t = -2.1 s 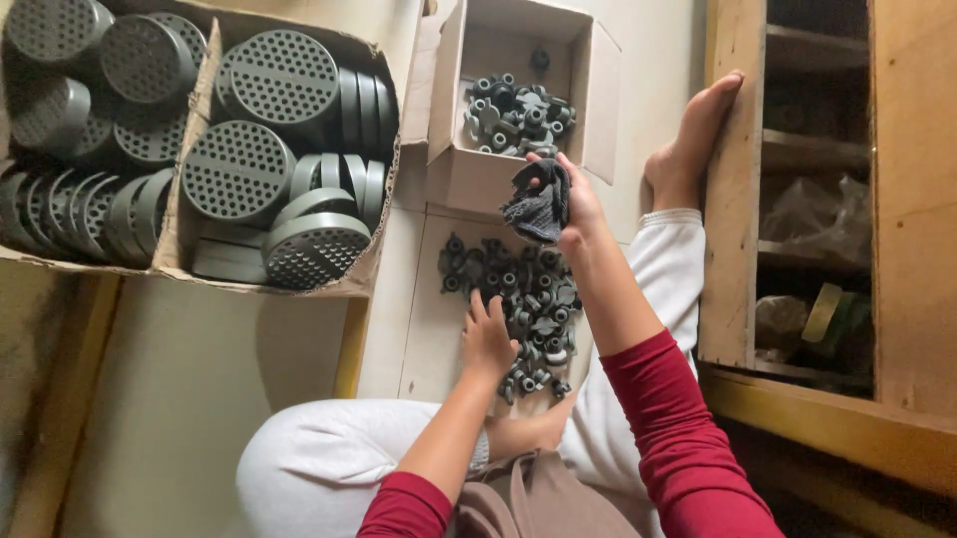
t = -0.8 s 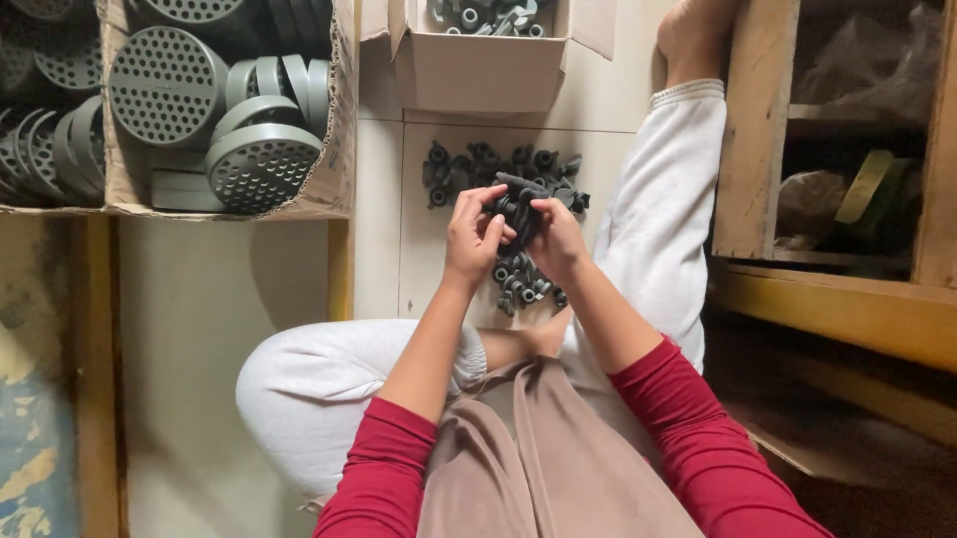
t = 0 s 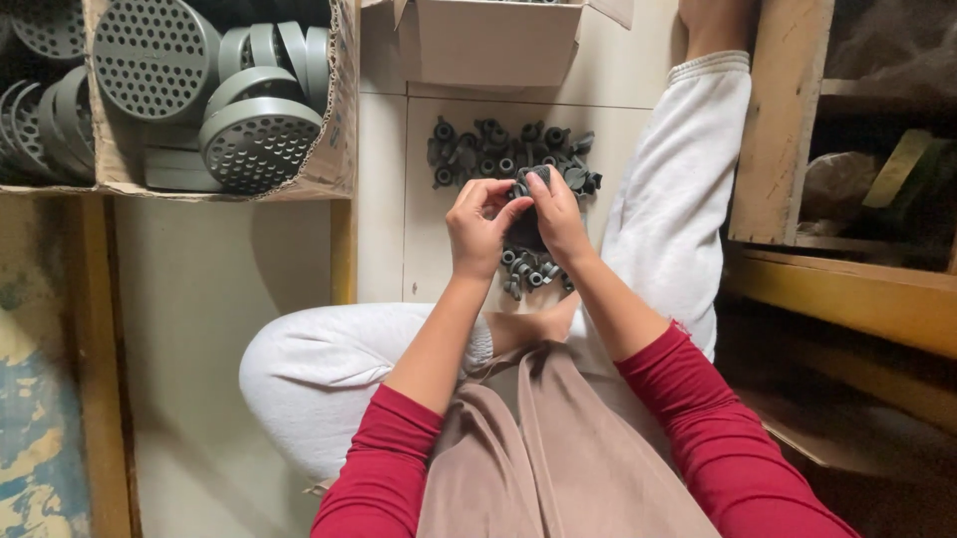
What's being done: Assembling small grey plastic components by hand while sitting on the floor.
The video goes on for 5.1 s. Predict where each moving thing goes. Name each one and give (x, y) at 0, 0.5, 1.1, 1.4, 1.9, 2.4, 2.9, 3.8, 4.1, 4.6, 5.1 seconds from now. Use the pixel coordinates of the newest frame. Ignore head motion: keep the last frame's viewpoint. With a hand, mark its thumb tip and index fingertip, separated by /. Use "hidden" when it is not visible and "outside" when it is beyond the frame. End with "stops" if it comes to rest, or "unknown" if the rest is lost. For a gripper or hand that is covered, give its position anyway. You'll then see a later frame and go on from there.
dark grey cloth: (529, 206) (537, 196) (543, 185) (546, 184) (553, 184) (555, 192) (552, 197) (554, 194) (570, 189) (554, 186) (547, 185)
small grey plastic valve piece: (519, 190) (520, 187) (516, 175) (516, 176) (521, 187) (515, 187) (515, 186) (520, 182) (504, 177) (516, 185) (511, 185)
left hand: (528, 198)/(510, 183) (529, 200)/(517, 175) (514, 187)/(494, 147) (510, 187)/(491, 148) (537, 207)/(498, 158) (530, 201)/(507, 166) (527, 201)/(511, 180) (518, 191)/(513, 167) (500, 180)/(500, 156) (517, 195)/(511, 171) (513, 190)/(506, 170)
right hand: (536, 174)/(528, 188) (539, 176)/(535, 181) (541, 165)/(533, 157) (558, 162)/(551, 156) (567, 161)/(556, 152) (529, 192)/(530, 177) (520, 194)/(533, 188) (556, 172)/(548, 174) (545, 177)/(551, 173) (532, 188)/(540, 182) (527, 198)/(536, 187)

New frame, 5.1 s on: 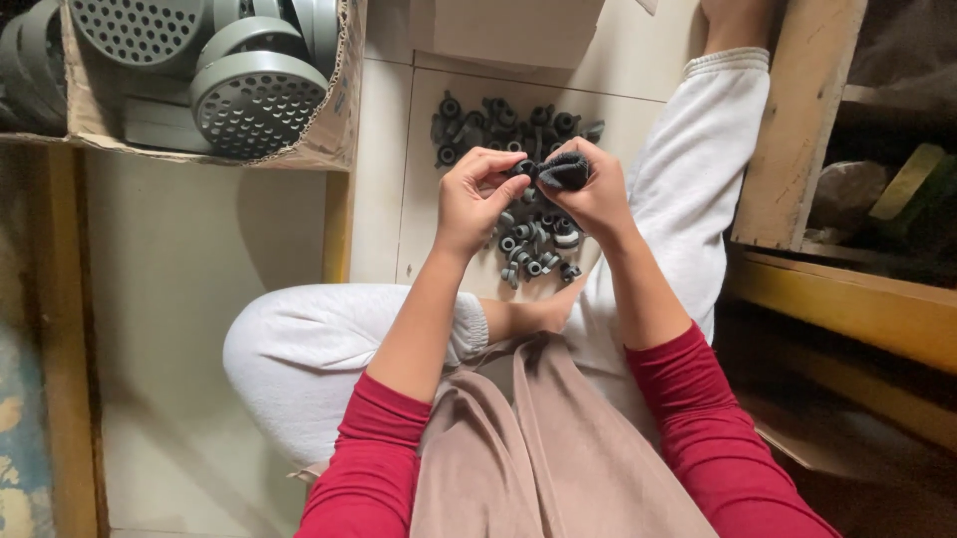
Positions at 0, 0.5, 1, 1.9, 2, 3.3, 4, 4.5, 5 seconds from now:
dark grey cloth: (562, 173) (587, 174) (570, 173) (580, 178) stops
left hand: (527, 175)/(521, 153) (521, 167)/(527, 145) (535, 183)/(528, 158) (513, 162)/(519, 147) (513, 163)/(518, 149) (530, 172)/(529, 140) (542, 182)/(533, 147) (545, 185)/(540, 151) (540, 183)/(530, 161)
right hand: (539, 185)/(551, 174) (561, 177)/(567, 162) (545, 183)/(552, 173) (554, 188)/(560, 175) (555, 184)/(559, 173) (554, 171)/(558, 157) (561, 170)/(564, 158) (560, 174)/(560, 161) (542, 167)/(552, 158)

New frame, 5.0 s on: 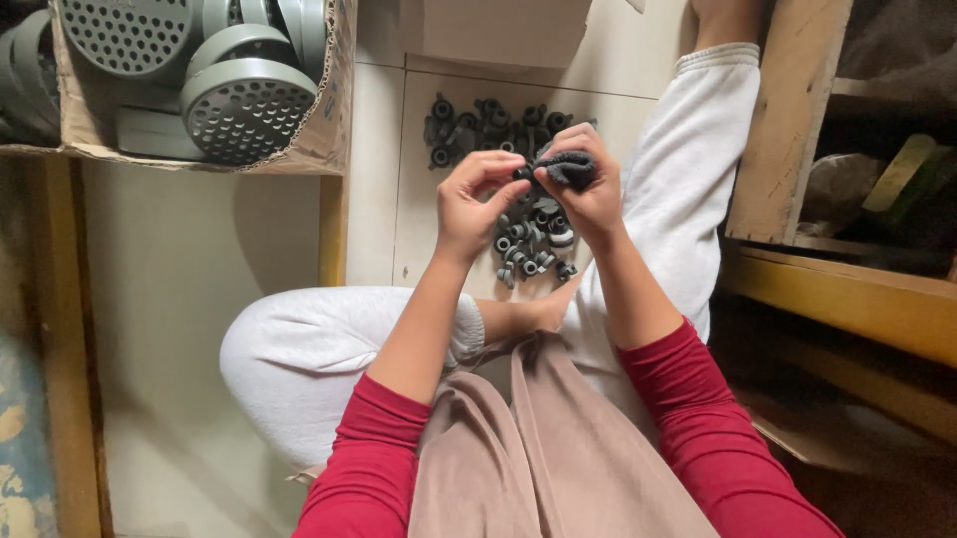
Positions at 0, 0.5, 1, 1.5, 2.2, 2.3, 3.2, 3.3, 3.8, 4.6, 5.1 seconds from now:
dark grey cloth: (568, 170) (558, 171) (546, 187) (535, 57) (544, 169) (548, 204) (513, 205) (514, 205) (521, 201) (548, 194) (537, 197)
small grey plastic valve piece: (525, 172) (529, 167) (519, 171) (549, 11) hidden hidden hidden hidden hidden hidden hidden
small grey plastic valve piece: hidden hidden hidden hidden hidden (480, 235) (486, 186) (500, 189) (506, 200) (520, 200) (520, 209)
left hand: (530, 182)/(520, 161) (522, 174)/(522, 157) (526, 183)/(513, 171) (508, 238)/(479, 206) (471, 230)/(473, 224) (470, 234)/(467, 226) (485, 196)/(479, 184) (498, 204)/(498, 187) (499, 209)/(503, 185) (506, 206)/(516, 190) (518, 224)/(523, 206)
right hand: (532, 166)/(542, 158) (544, 149)/(548, 150) (502, 176)/(536, 190) outside/(539, 12) (556, 132)/(553, 128) (563, 165)/(555, 168) (502, 213)/(500, 165) (502, 201)/(505, 157) (522, 180)/(503, 162) (550, 163)/(542, 162) (531, 175)/(531, 192)

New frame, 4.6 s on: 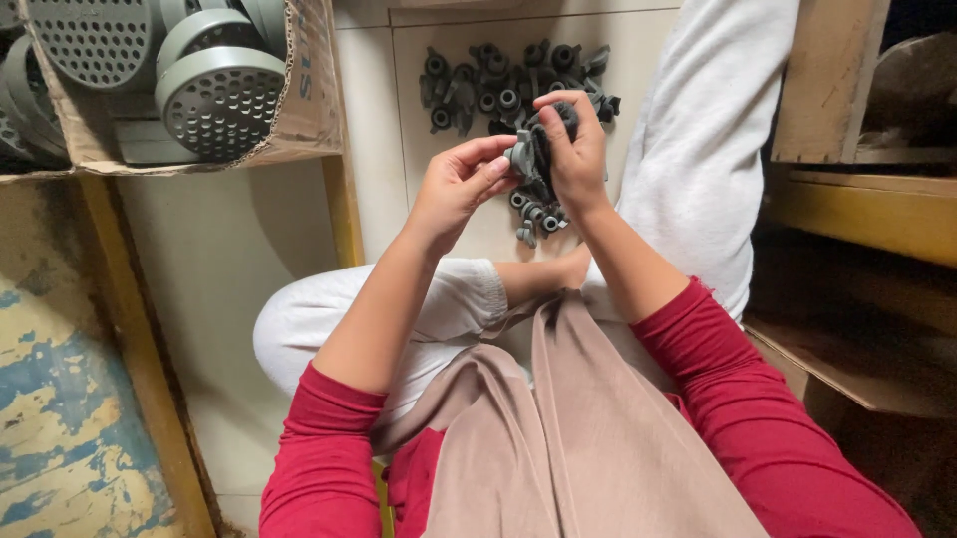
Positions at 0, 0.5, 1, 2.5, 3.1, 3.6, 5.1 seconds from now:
dark grey cloth: (550, 142) (540, 147) (530, 181) (531, 150) (530, 175) (528, 146) (527, 158)
small grey plastic valve piece: (520, 154) (523, 163) (531, 165) (495, 131) (496, 125) (496, 140) (511, 151)
left hand: (505, 163)/(516, 142) (520, 181)/(524, 159) (515, 177)/(529, 158) (491, 150)/(478, 132) (488, 143)/(476, 123) (499, 154)/(491, 142) (498, 145)/(506, 126)
right hand: (547, 107)/(540, 107) (530, 123)/(534, 142) (524, 132)/(518, 141) (547, 149)/(539, 111) (517, 143)/(525, 156) (516, 139)/(519, 127) (556, 129)/(528, 128)

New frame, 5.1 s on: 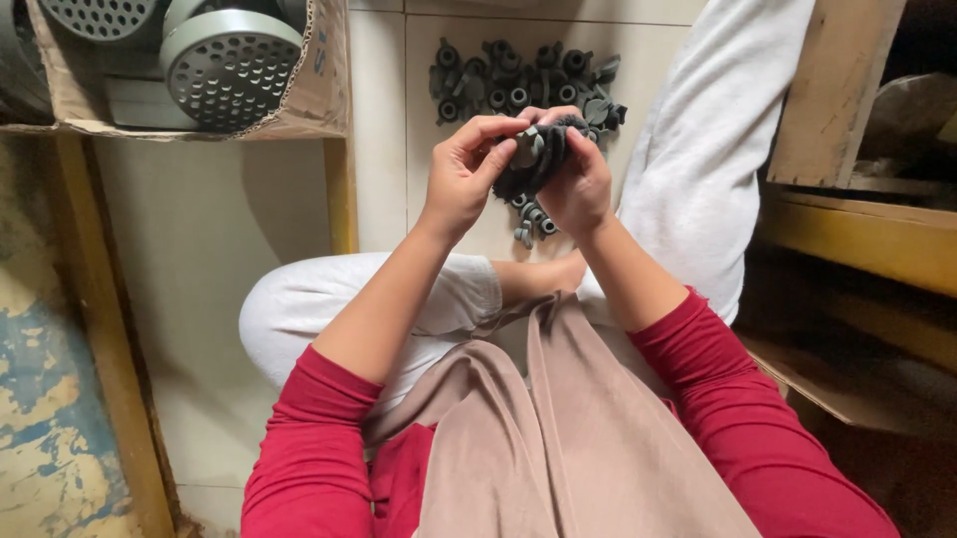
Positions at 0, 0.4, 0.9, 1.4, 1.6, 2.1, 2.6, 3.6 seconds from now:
dark grey cloth: (540, 155) (539, 147) (546, 146) (542, 151) (535, 168) (570, 137) (531, 143) (566, 147)
small grey plastic valve piece: (525, 146) (521, 143) (523, 137) (510, 143) (505, 160) (519, 136) (501, 134) (514, 132)
left hand: (514, 139)/(523, 120) (505, 139)/(521, 119) (521, 155)/(520, 124) (512, 156)/(511, 143) (502, 147)/(513, 159) (507, 148)/(518, 120) (509, 146)/(506, 129) (508, 150)/(511, 114)
right hand: (572, 128)/(543, 125) (553, 134)/(529, 114) (561, 124)/(532, 111) (527, 152)/(522, 132) (508, 170)/(508, 154) (604, 108)/(598, 91) (516, 139)/(509, 123) (566, 120)/(569, 111)

